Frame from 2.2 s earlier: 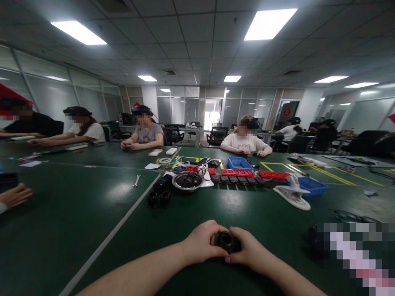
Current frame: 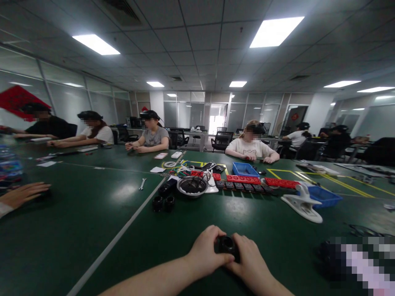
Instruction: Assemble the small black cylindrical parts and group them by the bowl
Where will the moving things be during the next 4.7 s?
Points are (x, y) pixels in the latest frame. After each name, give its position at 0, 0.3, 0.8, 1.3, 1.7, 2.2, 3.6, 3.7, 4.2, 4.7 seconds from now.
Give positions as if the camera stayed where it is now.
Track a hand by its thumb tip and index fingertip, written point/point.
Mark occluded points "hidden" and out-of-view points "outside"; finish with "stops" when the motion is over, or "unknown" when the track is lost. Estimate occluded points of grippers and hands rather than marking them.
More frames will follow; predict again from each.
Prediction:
black cylindrical threaded fitting: (227, 247) (227, 246) (228, 246) (228, 251) (229, 255) (228, 252) (227, 251) (227, 251) (226, 245) (226, 248)
left hand: (231, 260)/(225, 240) (231, 262)/(229, 240) (230, 261)/(228, 239) (232, 268)/(228, 244) (233, 273)/(232, 248) (230, 268)/(229, 245) (232, 268)/(227, 242) (233, 270)/(228, 237) (230, 260)/(225, 238) (226, 262)/(229, 239)
right hand: (227, 259)/(229, 248) (230, 261)/(224, 245) (226, 261)/(228, 247) (229, 268)/(233, 257) (233, 278)/(228, 259) (226, 273)/(226, 250) (227, 272)/(223, 246) (230, 274)/(222, 243) (226, 260)/(230, 250) (232, 265)/(226, 250)

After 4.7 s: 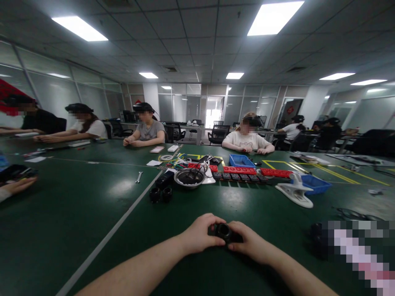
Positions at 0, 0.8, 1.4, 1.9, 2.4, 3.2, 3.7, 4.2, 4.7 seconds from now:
left hand: (223, 245)/(227, 225) (224, 253)/(226, 230) (223, 247)/(227, 227) (225, 244)/(223, 226) (227, 246)/(223, 228) (224, 242)/(223, 224) (227, 247)/(223, 228) (227, 249)/(229, 229) (229, 250)/(224, 222)
right hand: (229, 248)/(223, 235) (230, 253)/(229, 243) (230, 253)/(222, 231) (220, 246)/(225, 232) (225, 247)/(229, 238) (222, 242)/(225, 230) (225, 248)/(228, 237) (231, 250)/(228, 240) (226, 253)/(224, 232)

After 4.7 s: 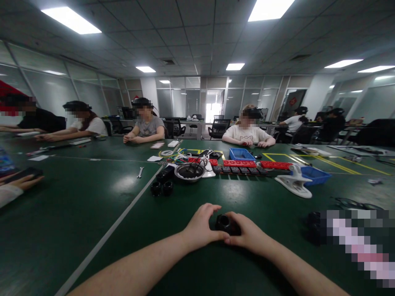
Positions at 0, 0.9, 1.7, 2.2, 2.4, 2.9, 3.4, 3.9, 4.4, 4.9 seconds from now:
left hand: (228, 237)/(223, 212) (227, 231)/(224, 208) (222, 227)/(227, 212) (222, 226)/(224, 211) (222, 231)/(227, 214) (224, 230)/(220, 214) (225, 232)/(225, 216) (223, 229)/(226, 214) stops
right hand: (225, 240)/(223, 222) (223, 238)/(220, 214) (227, 235)/(221, 220) (220, 233)/(223, 219) (229, 240)/(222, 224) (219, 236)/(223, 219) (225, 236)/(225, 224) (228, 237)/(222, 221) (221, 237)/(221, 216) (219, 233)/(226, 222)

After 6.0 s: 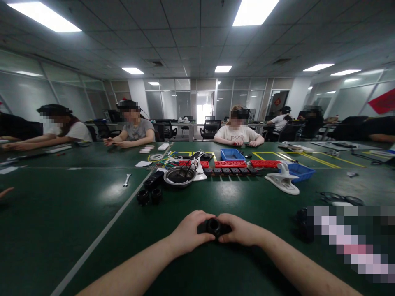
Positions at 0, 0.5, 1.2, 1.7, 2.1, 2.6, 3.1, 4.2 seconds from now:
left hand: (214, 239)/(217, 219) (213, 236)/(213, 220) (214, 238)/(211, 218) (214, 236)/(215, 218) (213, 236)/(214, 217) (214, 238)/(211, 221) (216, 240)/(215, 223) (206, 222)/(198, 203)
right hand: (220, 245)/(213, 230) (210, 242)/(213, 225) (209, 243)/(212, 225) (219, 240)/(214, 229) (212, 242)/(212, 223) (210, 239)/(216, 230) (215, 245)/(215, 230) (216, 221)/(221, 200)

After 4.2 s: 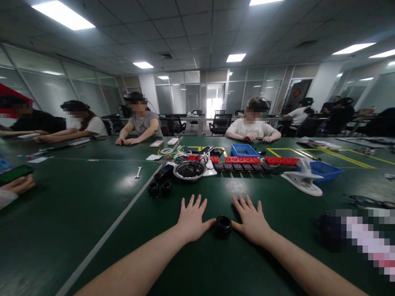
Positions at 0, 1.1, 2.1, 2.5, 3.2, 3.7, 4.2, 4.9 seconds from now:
black cylindrical threaded fitting: (223, 227) (223, 227) (223, 227) (225, 226) (221, 216) (223, 217) (224, 219) (223, 216)
left hand: (217, 218)/(208, 198) (217, 221)/(207, 201) (227, 220)/(225, 202) (232, 239)/(226, 216) (226, 219)/(227, 210) unknown

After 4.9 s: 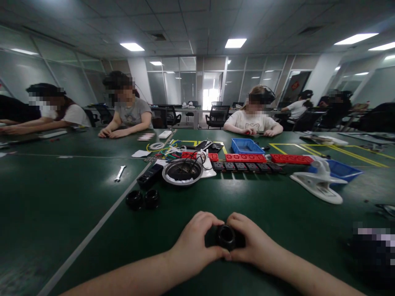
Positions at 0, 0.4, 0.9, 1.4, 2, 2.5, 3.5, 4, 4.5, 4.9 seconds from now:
black cylindrical threaded fitting: (226, 238) (224, 235) (224, 234) (223, 231) (221, 232) (224, 235) (225, 236) (223, 232) (224, 230) (219, 218)
left hand: (227, 254)/(225, 229) (224, 250)/(227, 224) (224, 250)/(221, 227) (223, 247)/(220, 223) (223, 248)/(220, 226) (224, 247)/(224, 228) (224, 250)/(226, 223) (225, 247)/(221, 226) (228, 253)/(228, 228) (226, 234)/(218, 218)
right hand: (224, 258)/(227, 241) (232, 261)/(220, 230) (221, 258)/(221, 231) (220, 248)/(227, 235) (221, 252)/(229, 236) (227, 256)/(228, 236) (232, 264)/(220, 228) (220, 250)/(229, 234) (233, 254)/(226, 235) (225, 238)/(225, 219)

